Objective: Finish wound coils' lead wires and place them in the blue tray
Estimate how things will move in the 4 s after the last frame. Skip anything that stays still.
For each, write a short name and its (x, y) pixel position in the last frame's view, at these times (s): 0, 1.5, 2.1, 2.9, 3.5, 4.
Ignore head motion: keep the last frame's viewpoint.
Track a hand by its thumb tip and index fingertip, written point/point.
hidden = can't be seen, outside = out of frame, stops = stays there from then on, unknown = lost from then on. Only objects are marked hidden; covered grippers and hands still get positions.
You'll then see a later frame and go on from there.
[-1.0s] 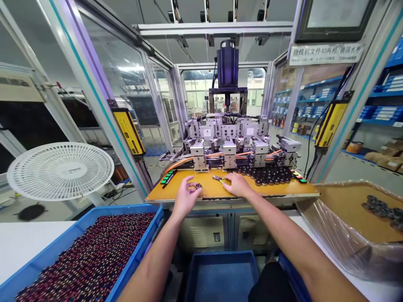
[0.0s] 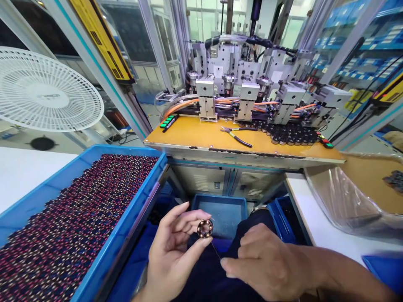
copper-wound stator coil: (205, 228) (218, 245) (223, 259) (224, 259) (217, 270) (214, 273)
left hand: (204, 234)/(186, 204) (217, 258)/(216, 240) (224, 268)/(225, 249) (225, 272)/(223, 250) (221, 299)/(222, 258) outside/(219, 266)
right hand: (231, 272)/(231, 277) (225, 240)/(233, 249) (233, 241)/(237, 238) (229, 252)/(228, 260) (227, 261)/(228, 274) (238, 261)/(231, 257)

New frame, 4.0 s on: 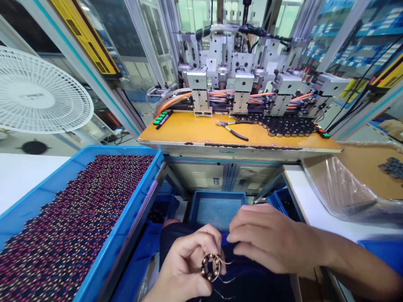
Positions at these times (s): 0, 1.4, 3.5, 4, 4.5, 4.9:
copper-wound stator coil: (210, 267) (212, 239) hidden hidden (200, 230) (199, 224)
left hand: (208, 299)/(216, 259) (213, 271)/(207, 255) unknown
right hand: (235, 254)/(228, 250) (228, 236)/(224, 242) unknown

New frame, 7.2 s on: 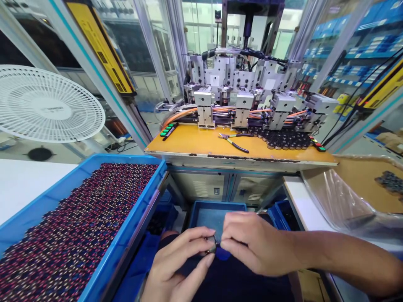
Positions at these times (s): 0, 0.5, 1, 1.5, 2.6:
copper-wound stator coil: (212, 244) (195, 236) (189, 227) (195, 229) (197, 237)
cutting pliers with green-black handles: (232, 140) (229, 140) (239, 172) (224, 255) (233, 257)
left hand: (207, 258)/(215, 250) (193, 246)/(197, 240) (186, 236)/(189, 231) (191, 236)/(196, 232) (191, 249)/(175, 246)
right hand: (221, 245)/(227, 256) (225, 146)/(230, 139) (247, 185)/(234, 168) (235, 281)/(212, 239) (245, 290)/(220, 242)

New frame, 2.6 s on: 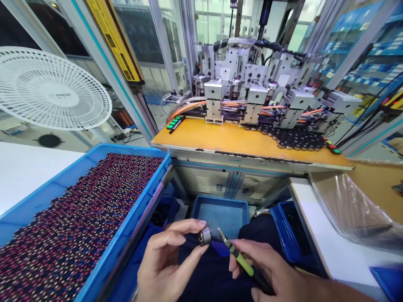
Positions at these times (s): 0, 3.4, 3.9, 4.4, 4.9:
copper-wound stator coil: (205, 236) outside outside hidden hidden
cutting pliers with green-black handles: (241, 259) (229, 131) stops
left hand: (198, 248)/(184, 245) outside outside (323, 167)/(319, 161) outside

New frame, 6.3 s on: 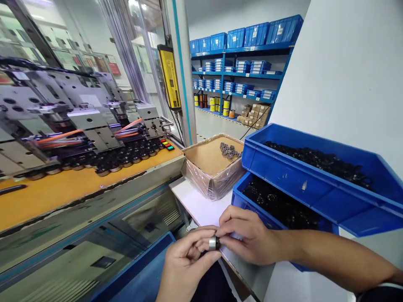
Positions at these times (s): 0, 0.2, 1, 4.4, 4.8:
bare metal stator core: (212, 243) (210, 239) (209, 246) (167, 249) (167, 248)
black plastic insulator cap: (218, 243) (216, 239) (214, 248) (171, 247) (171, 246)
left hand: (220, 253)/(217, 233) (217, 249)/(210, 227) (216, 259)/(213, 234) (177, 257)/(170, 239) (175, 254)/(170, 238)
right hand: (223, 237)/(217, 239) (224, 243)/(213, 233) (220, 251)/(214, 241) unknown

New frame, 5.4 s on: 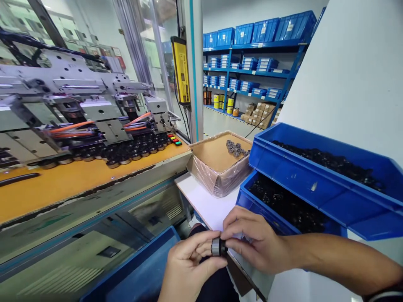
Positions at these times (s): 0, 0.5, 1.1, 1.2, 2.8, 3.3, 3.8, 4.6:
left hand: (225, 259)/(219, 234) (223, 259)/(219, 232) (222, 254)/(221, 239) (221, 253)/(223, 245) unknown
right hand: (227, 246)/(220, 244) (228, 250)/(225, 242) (232, 249)/(224, 243) (232, 251)/(224, 246) (217, 249)/(217, 243) unknown

